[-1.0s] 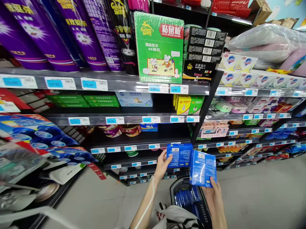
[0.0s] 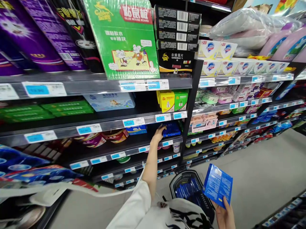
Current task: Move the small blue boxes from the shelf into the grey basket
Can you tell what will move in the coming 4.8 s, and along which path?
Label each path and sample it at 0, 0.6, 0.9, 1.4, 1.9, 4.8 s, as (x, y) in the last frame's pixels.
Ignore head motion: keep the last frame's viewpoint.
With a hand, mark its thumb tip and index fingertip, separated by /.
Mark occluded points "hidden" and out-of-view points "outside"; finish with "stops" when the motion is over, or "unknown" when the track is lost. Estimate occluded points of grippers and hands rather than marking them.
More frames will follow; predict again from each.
small blue mosquito coil box: (171, 130) (176, 125) (177, 126) (177, 126) (177, 126) hidden
small blue mosquito coil box: (218, 186) (224, 191) (218, 187) (198, 157) (189, 166) hidden
left hand: (161, 134)/(167, 129) (174, 130)/(172, 125) (169, 129)/(167, 122) (186, 153)/(186, 150) (185, 164)/(183, 160) (191, 180)/(190, 180)
right hand: (224, 196)/(221, 191) (230, 201)/(228, 193) (226, 197)/(223, 190) (208, 162)/(205, 159) (199, 166)/(198, 163) (195, 186)/(194, 187)

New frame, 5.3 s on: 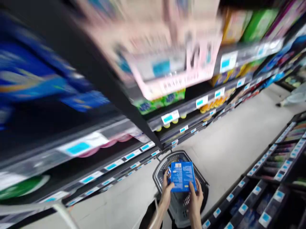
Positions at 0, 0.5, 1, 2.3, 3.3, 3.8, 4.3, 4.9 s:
pair of small blue boxes: (182, 176) (165, 211) hidden hidden hidden hidden hidden hidden
left hand: (173, 183)/(170, 172) outside/(124, 184) unknown
right hand: (191, 183)/(193, 178) (216, 226)/(209, 191) unknown

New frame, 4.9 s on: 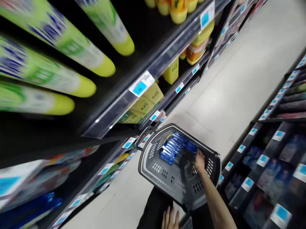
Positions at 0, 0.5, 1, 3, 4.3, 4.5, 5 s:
blue box with yellow stripe: (192, 148) (193, 154) (193, 201) hidden hidden hidden hidden
stack of three blue boxes: hidden hidden hidden hidden (170, 151) (171, 152) (175, 169)

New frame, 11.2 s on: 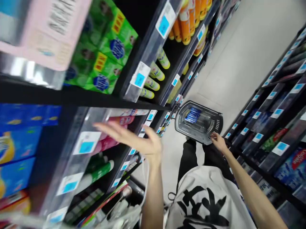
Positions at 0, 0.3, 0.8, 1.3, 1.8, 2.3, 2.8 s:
stack of three blue boxes: (191, 119) (191, 119) (191, 120) (190, 122) (195, 125) (181, 141) (132, 209)
left hand: (145, 125)/(104, 118) (189, 125)/(186, 122) (187, 116)/(185, 117) (187, 118)/(185, 119) (190, 125)/(189, 125) (162, 149)/(168, 135) outside/(75, 184)
right hand: (211, 138)/(210, 134) (197, 132)/(203, 127) (196, 120)/(194, 120) (193, 121)/(194, 122) (201, 125)/(203, 125) (192, 142)/(200, 121) outside/(153, 193)

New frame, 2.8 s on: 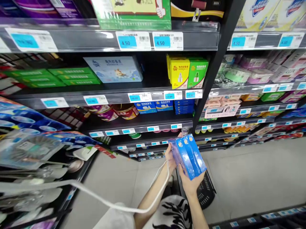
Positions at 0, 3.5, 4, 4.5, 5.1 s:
stack of three blue boxes: (188, 156) (184, 99) (184, 99) hidden hidden
left hand: (171, 140)/(184, 137) (171, 82)/(174, 86) (177, 85)/(181, 85) (179, 92)/(177, 88) (180, 102)/(176, 96)
right hand: (180, 164)/(196, 159) (165, 124)/(165, 122) (167, 124)/(165, 122) (184, 100)/(187, 92) (179, 132)/(178, 126)

